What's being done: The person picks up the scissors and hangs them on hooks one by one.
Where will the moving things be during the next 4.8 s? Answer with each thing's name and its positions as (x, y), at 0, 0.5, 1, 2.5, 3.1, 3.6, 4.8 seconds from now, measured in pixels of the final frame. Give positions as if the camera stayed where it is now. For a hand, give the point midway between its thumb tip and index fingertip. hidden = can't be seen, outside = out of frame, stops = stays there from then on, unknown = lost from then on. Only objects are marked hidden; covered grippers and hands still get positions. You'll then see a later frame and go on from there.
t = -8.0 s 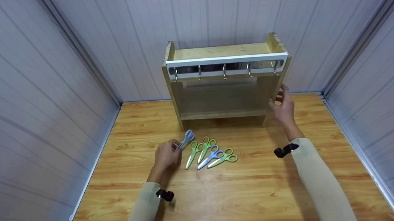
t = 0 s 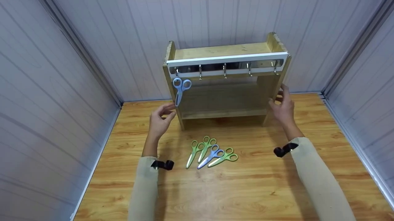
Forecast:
left hand: (173, 107) (174, 112) (175, 115) (183, 130) (186, 137) (187, 143) (192, 153)

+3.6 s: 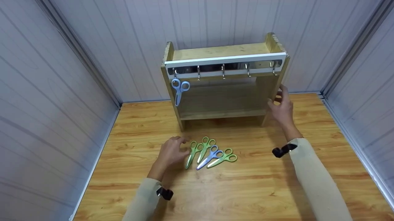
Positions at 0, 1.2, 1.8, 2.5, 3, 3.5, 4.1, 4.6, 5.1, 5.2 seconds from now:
left hand: (186, 144) (191, 154) (190, 153) (189, 156) (187, 156) (187, 155) (187, 155) (187, 154) stops

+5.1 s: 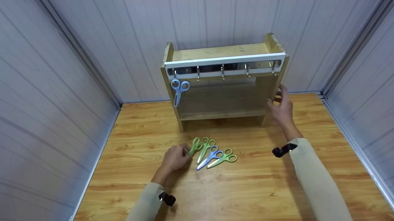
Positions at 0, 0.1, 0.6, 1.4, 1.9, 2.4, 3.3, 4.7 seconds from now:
green scissors: (193, 149) (193, 149) (194, 145) (193, 139) (197, 133) (199, 127) (201, 118) (197, 103)
left hand: (189, 153) (189, 152) (189, 149) (189, 143) (191, 138) (194, 132) (197, 123) (194, 110)

